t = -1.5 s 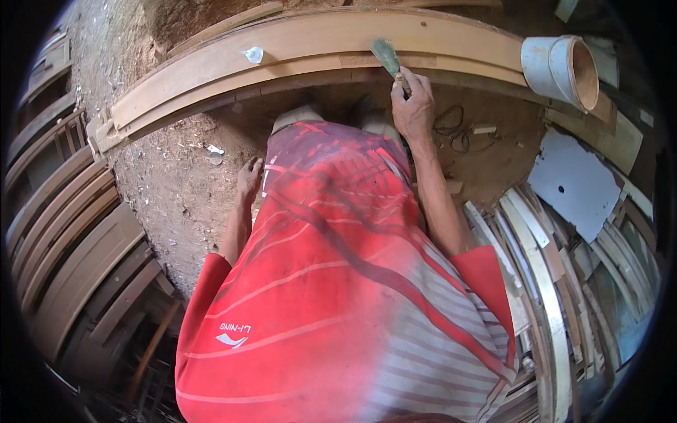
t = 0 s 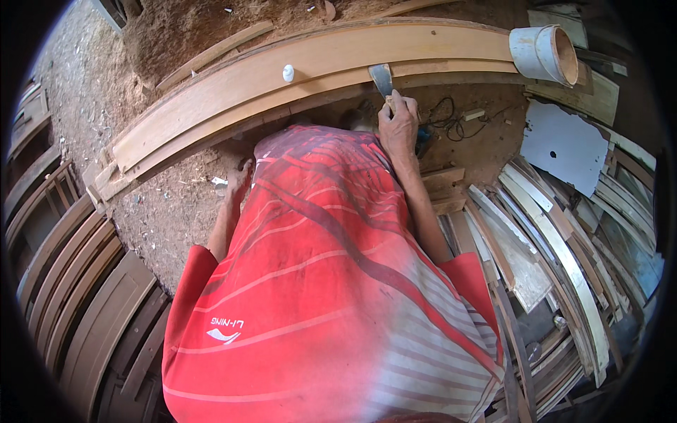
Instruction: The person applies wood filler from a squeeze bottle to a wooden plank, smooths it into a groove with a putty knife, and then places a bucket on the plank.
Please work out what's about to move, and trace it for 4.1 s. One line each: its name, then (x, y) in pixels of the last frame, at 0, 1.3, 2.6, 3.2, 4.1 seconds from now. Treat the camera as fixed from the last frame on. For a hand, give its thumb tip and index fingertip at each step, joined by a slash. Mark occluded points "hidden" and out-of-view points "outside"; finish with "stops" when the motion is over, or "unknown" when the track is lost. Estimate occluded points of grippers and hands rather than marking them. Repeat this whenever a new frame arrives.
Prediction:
putty knife with wooden handle: (387, 93) (389, 94) (386, 89) (372, 92) (433, 89)
left hand: (251, 157)/(252, 166) (251, 151)/(250, 153) (245, 155)/(245, 157) (245, 155)/(244, 154) (245, 163)/(241, 160)
right hand: (387, 105)/(394, 92) (389, 105)/(395, 93) (386, 101)/(394, 88) (375, 105)/(379, 89) (431, 100)/(438, 89)

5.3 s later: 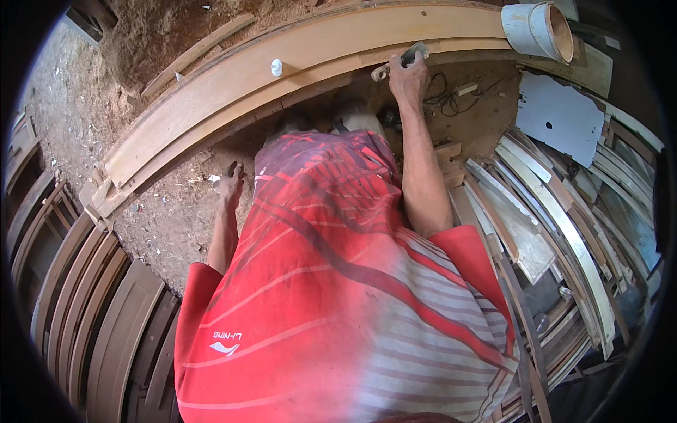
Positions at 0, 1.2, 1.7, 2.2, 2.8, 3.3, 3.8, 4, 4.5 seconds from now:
putty knife with wooden handle: (402, 61) (356, 75) (339, 85) (348, 77) (342, 80) (317, 89) (394, 89) (440, 68) (461, 26)
left hand: (240, 164)/(236, 161) (202, 176)/(201, 172) (202, 173)/(202, 170) (197, 174)/(198, 171) (199, 176)/(197, 173) (197, 178)/(198, 175) (213, 165)/(212, 162) (227, 165)/(223, 163) (261, 147)/(251, 146)
right hand: (394, 57)/(408, 56) (346, 67)/(361, 71) (332, 80)/(348, 78) (337, 72)/(350, 73) (333, 77)/(342, 82) (306, 85)/(319, 84) (388, 91)/(407, 77) (438, 68)/(452, 58) (464, 31)/(464, 20)

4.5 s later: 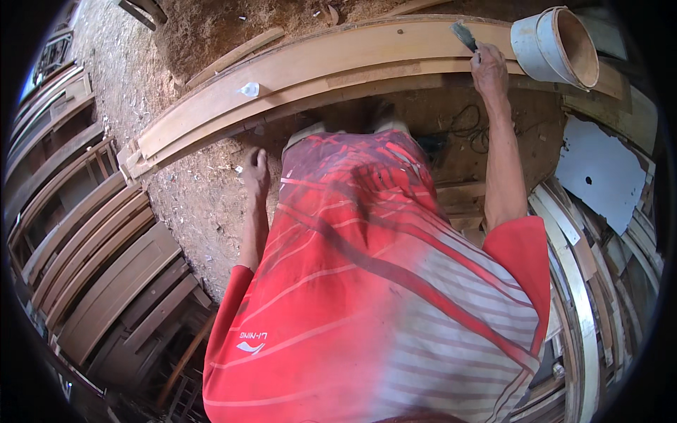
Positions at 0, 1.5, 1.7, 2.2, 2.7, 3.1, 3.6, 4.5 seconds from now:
small white squeeze bottle: (250, 90) (320, 126) (340, 127) (401, 104) (366, 90) (361, 87) (358, 86) (364, 80)
left hand: (264, 151)/(258, 148) (328, 131)/(326, 109) (347, 136)/(339, 107) (225, 71)/(205, 82) (233, 69)/(209, 82) stops
right hand: (476, 54)/(476, 40) (332, 134)/(331, 110) (348, 134)/(348, 118) (406, 108)/(407, 100) (378, 91)/(381, 86) (372, 86)/(376, 82) (367, 83)/(372, 78) (376, 79)/(382, 76)

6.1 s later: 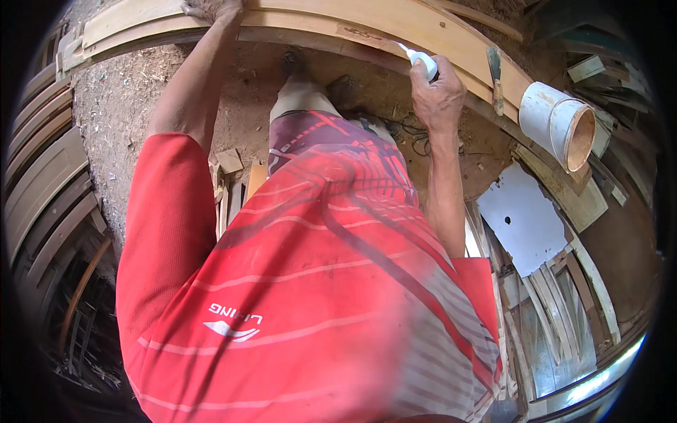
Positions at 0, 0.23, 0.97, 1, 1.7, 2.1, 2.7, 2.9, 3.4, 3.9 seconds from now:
small white squeeze bottle: (421, 63) (420, 63) (408, 56) (405, 54) (406, 58) (401, 55) (414, 65) (403, 58) (420, 66) (415, 61)
right hand: (416, 62)/(422, 66) (416, 62)/(422, 65) (404, 55)/(411, 59) (401, 53)/(408, 58) (400, 56)/(407, 58) (396, 55)/(403, 60) (407, 62)/(412, 62) (401, 59)/(405, 58) (417, 64)/(420, 65) (409, 58)/(415, 61)

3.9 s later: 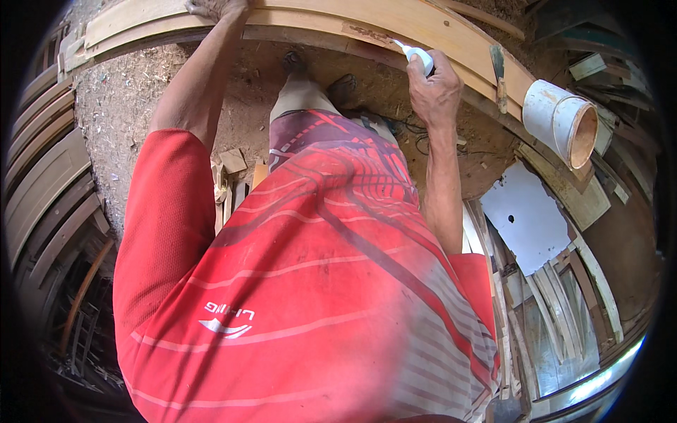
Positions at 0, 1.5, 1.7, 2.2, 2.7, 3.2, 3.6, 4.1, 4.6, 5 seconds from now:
small white squeeze bottle: (419, 59) (418, 60) (410, 57) (416, 62) (403, 54) (380, 45) (385, 44) (379, 43) (380, 39) (380, 37)
right hand: (413, 56)/(419, 59) (411, 57)/(416, 59) (407, 55)/(412, 57) (411, 61)/(415, 61) (397, 53)/(403, 57) (375, 45)/(383, 50) (378, 44)/(388, 49) (374, 43)/(382, 48) (374, 39)/(384, 46) (374, 36)/(386, 44)

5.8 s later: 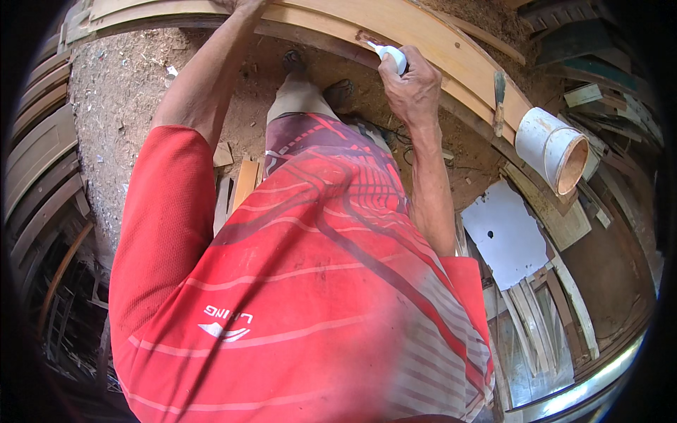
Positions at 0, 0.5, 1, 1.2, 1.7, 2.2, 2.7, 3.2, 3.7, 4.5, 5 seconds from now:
small white squeeze bottle: (392, 57) (396, 62) (402, 65) (396, 61) (402, 65) (403, 66) (411, 71) (418, 75) (427, 78) (402, 59) (401, 60)
right hand: (388, 57)/(397, 65) (393, 61)/(400, 68) (397, 65)/(404, 70) (392, 61)/(400, 67) (398, 64)/(405, 70) (399, 63)/(406, 69) (407, 69)/(415, 76) (413, 73)/(419, 79) (422, 75)/(428, 81) (398, 58)/(406, 67) (395, 58)/(404, 66)

